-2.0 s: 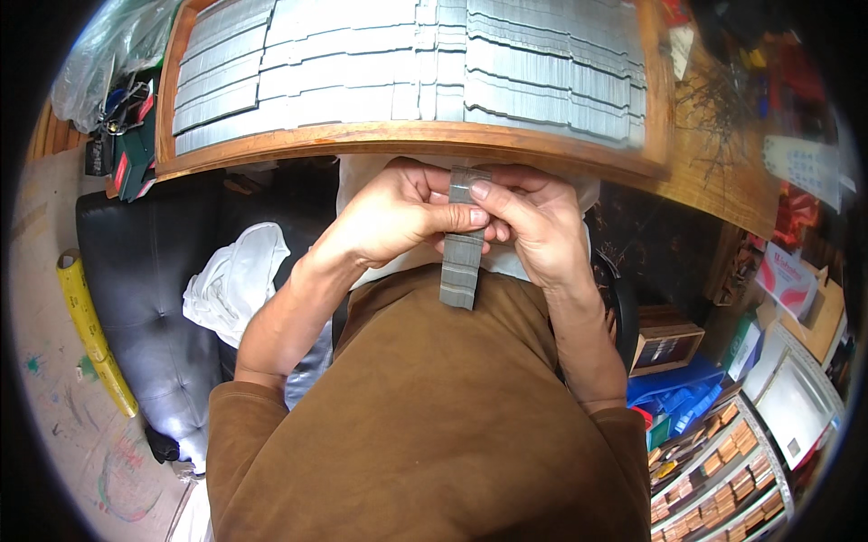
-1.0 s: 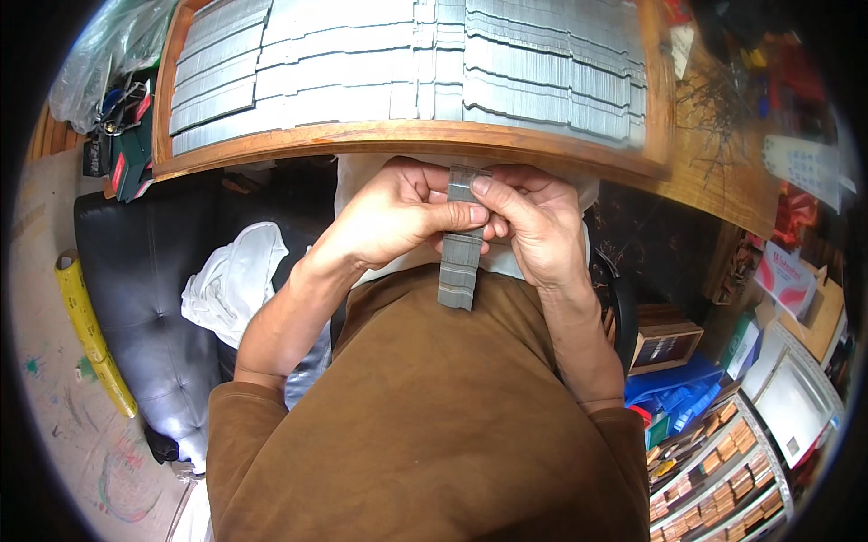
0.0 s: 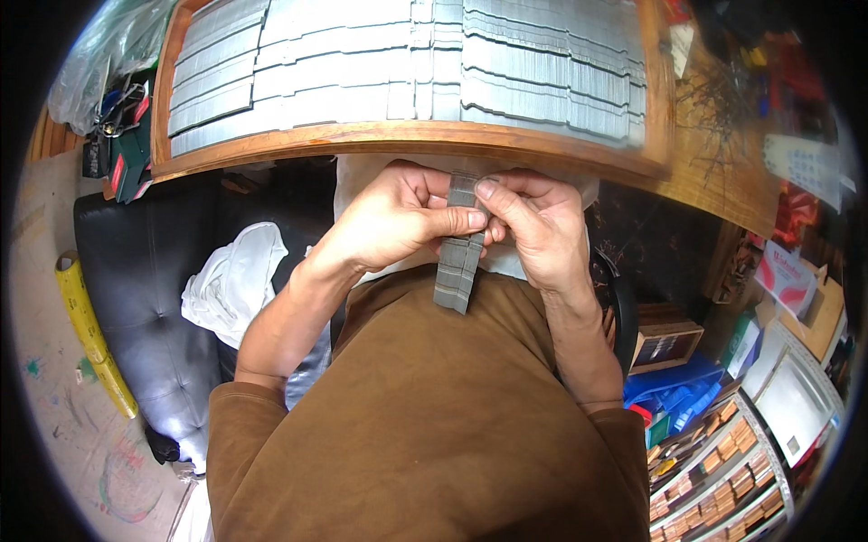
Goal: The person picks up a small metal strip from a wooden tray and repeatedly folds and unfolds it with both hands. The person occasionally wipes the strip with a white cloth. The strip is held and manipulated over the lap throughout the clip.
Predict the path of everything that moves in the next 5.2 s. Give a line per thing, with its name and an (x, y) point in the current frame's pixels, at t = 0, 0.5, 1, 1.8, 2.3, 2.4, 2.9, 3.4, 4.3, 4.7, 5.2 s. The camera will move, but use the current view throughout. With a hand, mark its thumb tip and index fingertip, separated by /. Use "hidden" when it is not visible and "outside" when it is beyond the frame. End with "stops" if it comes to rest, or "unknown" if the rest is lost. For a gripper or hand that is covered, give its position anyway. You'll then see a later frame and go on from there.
stack of thin grey metal strips: (460, 244) (464, 236) (472, 256) (477, 232) (477, 231) (476, 229) (472, 249) (466, 234) stops
left hand: (491, 217)/(493, 219) (487, 213)/(487, 208) (496, 230)/(497, 231) (498, 199)/(500, 199) (494, 210)/(496, 211) (494, 208)/(496, 211) (495, 221)/(496, 221) (487, 204)/(493, 209) stops
right hand: (486, 185)/(478, 185) (780, 188)/(771, 201) (498, 198)/(490, 205) (460, 314)/(464, 299) (458, 305)/(460, 297) (458, 305)/(460, 297) (510, 237)/(509, 228) (478, 178)/(471, 179) (481, 182)/(478, 174) stops

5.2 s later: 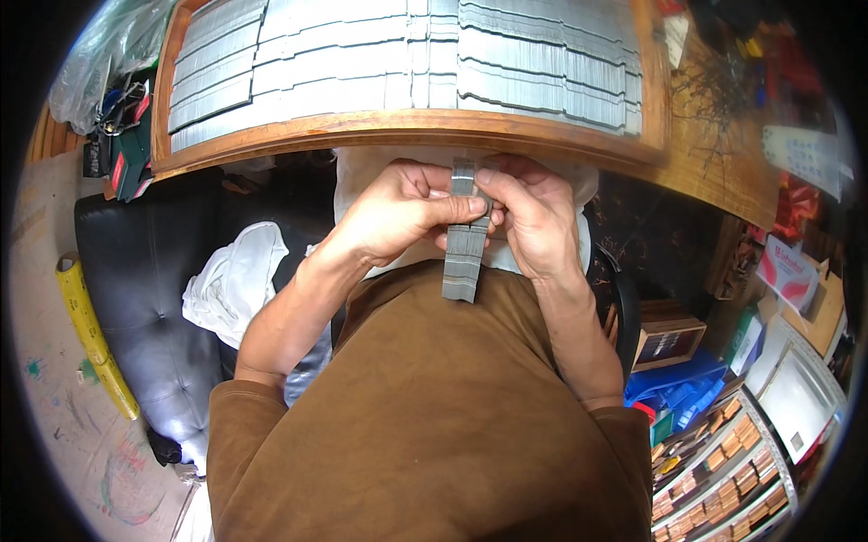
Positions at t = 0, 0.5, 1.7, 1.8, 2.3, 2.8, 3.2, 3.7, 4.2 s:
left hand: (485, 201)/(493, 207) (488, 210)/(486, 220) (485, 216)/(492, 219) (483, 219)/(489, 221) (482, 191)/(488, 199) (478, 194)/(484, 194) (482, 206)/(492, 208) (486, 205)/(492, 209) (484, 212)/(489, 215)
right hand: (482, 176)/(480, 170) (482, 183)/(477, 182) (488, 194)/(479, 195) (481, 194)/(473, 194) (476, 170)/(470, 180) (472, 168)/(466, 167) (473, 180)/(467, 172) (474, 177)/(471, 172) (477, 185)/(471, 181)

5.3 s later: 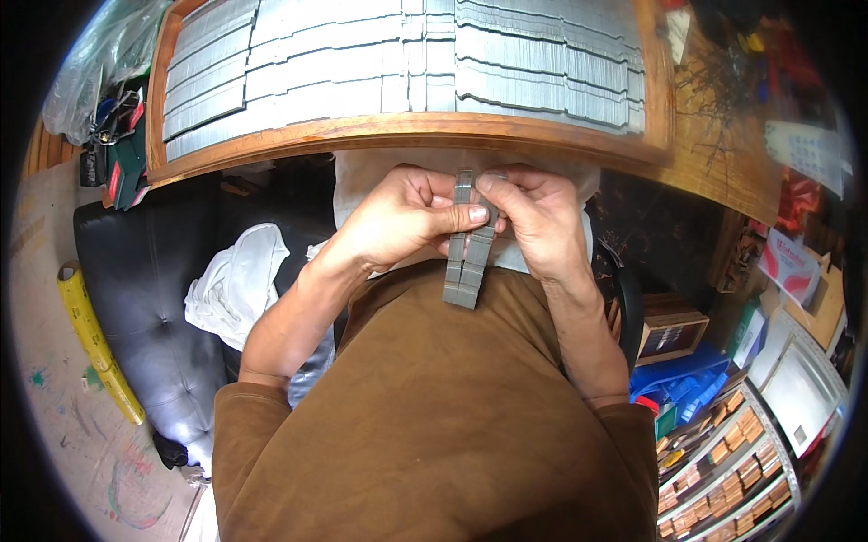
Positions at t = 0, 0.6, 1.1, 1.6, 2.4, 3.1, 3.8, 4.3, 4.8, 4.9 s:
stack of thin grey metal strips: (468, 240) (467, 236) (484, 255) (471, 246) (466, 215) (470, 222) (475, 220) (472, 228) (464, 224) (462, 227)
left hand: (488, 210)/(492, 215) (488, 206)/(493, 203) (506, 228)/(512, 232) (490, 218)/(499, 213) (466, 181)/(471, 178) (487, 193)/(490, 186) (487, 199)/(488, 198) (485, 200)/(488, 202) (480, 193)/(483, 194) (480, 201)/(484, 201)
right hand: (484, 182)/(479, 183) (761, 176)/(753, 167) (511, 199)/(499, 202) (478, 192)/(478, 189) (493, 242)/(497, 232) (455, 304)/(455, 289) (457, 297)/(458, 286) (498, 192)/(493, 184) (474, 170)/(466, 164) (471, 176)/(466, 169)

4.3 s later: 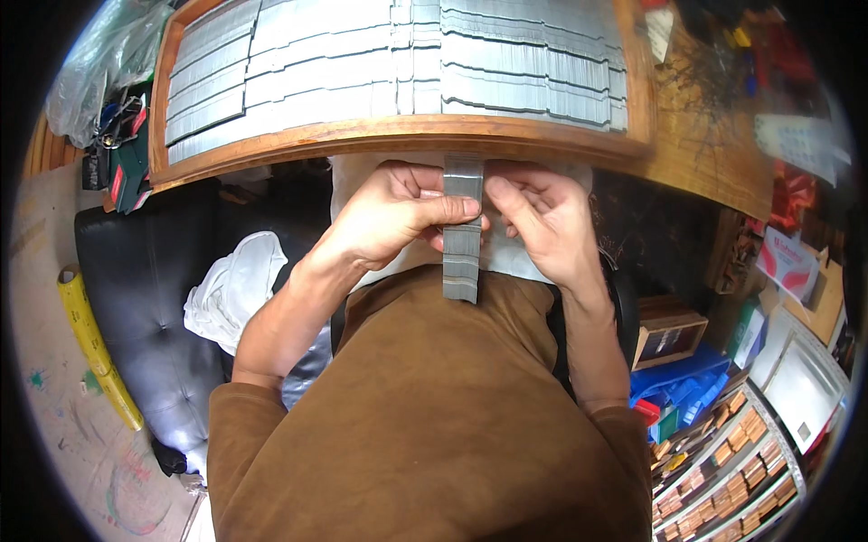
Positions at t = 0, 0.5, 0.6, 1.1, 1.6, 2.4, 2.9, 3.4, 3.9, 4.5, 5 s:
stack of thin grey metal strips: (462, 230) (454, 226) (452, 229) (457, 252) (454, 234) stops
left hand: (474, 202)/(478, 205) (469, 196)/(473, 197) (469, 203)/(474, 204) (474, 222)/(475, 227) (468, 215)/(470, 213) (470, 208)/(473, 209) (464, 197)/(471, 201) (466, 202)/(472, 203) stops
right hand: (487, 194)/(483, 187) (463, 174)/(456, 168) (461, 179)/(455, 173) (461, 186)/(455, 192) (456, 191)/(453, 186) (457, 181)/(454, 177) (464, 178)/(457, 171) (462, 178)/(461, 174) (466, 176)/(465, 174) (459, 180)/(455, 180) (459, 179)/(456, 178)

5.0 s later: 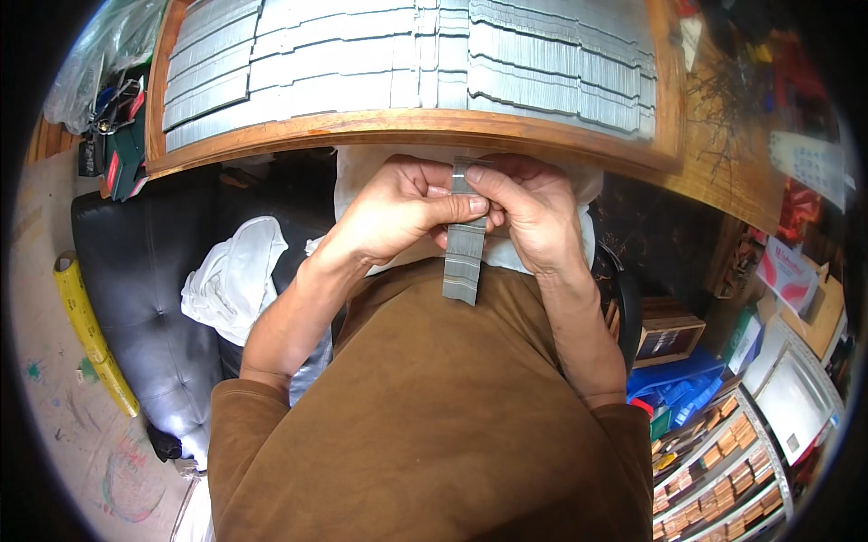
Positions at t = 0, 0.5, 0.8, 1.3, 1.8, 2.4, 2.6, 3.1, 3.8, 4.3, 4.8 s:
stack of thin grey metal strips: (465, 232) (465, 236) (464, 237) (465, 235) (467, 242) (471, 240) (470, 242) (473, 241) (466, 233) (475, 248) (478, 225)
left hand: (484, 202)/(492, 203) (483, 207)/(489, 207) (483, 208)/(488, 208) (483, 201)/(489, 205) (486, 210)/(492, 214) (493, 209)/(494, 216) (494, 212)/(492, 220) (489, 210)/(487, 217) (489, 202)/(491, 205) (493, 220)/(499, 226) (493, 194)/(494, 195)
right hand: (475, 174)/(471, 172) (475, 179)/(473, 178) (475, 179)/(470, 181) (482, 174)/(476, 176) (477, 183)/(471, 185) (484, 183)/(478, 185) (482, 184)/(475, 186) (488, 182)/(484, 186) (654, 195)/(639, 193) (482, 191)/(474, 196) (486, 313)/(495, 293)

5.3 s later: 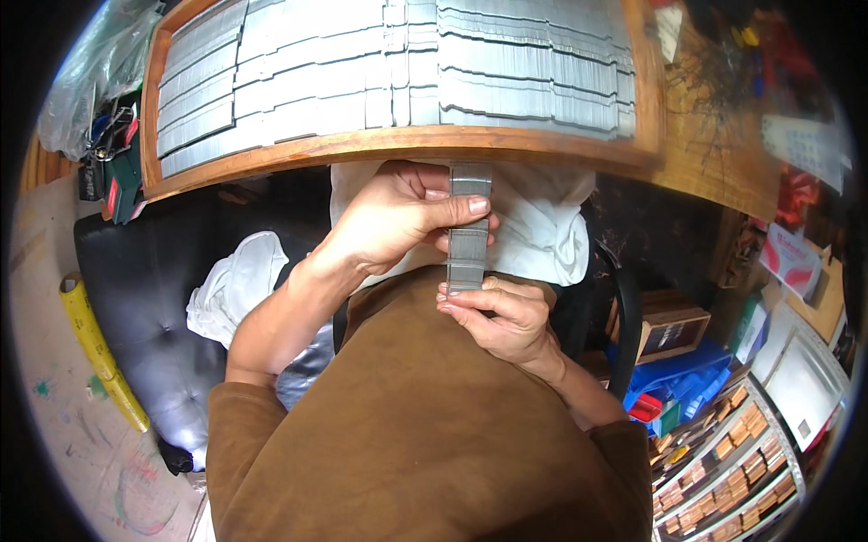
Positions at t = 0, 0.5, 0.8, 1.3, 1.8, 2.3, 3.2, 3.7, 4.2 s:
left hand: (485, 200)/(487, 202) (485, 209)/(486, 202) (490, 206)/(488, 206) (483, 204)/(487, 201) (479, 209)/(484, 206) (483, 208)/(485, 210) (484, 211)/(488, 208) (488, 217)/(491, 218) (489, 219)/(490, 224)
right hand: (449, 307)/(453, 295) (452, 311)/(454, 295) (451, 312)/(459, 300) (477, 183)/(467, 182) (470, 186)/(462, 180) (468, 185)/(465, 186) (473, 186)/(470, 186) (478, 193)/(474, 192) (480, 193)/(473, 193)

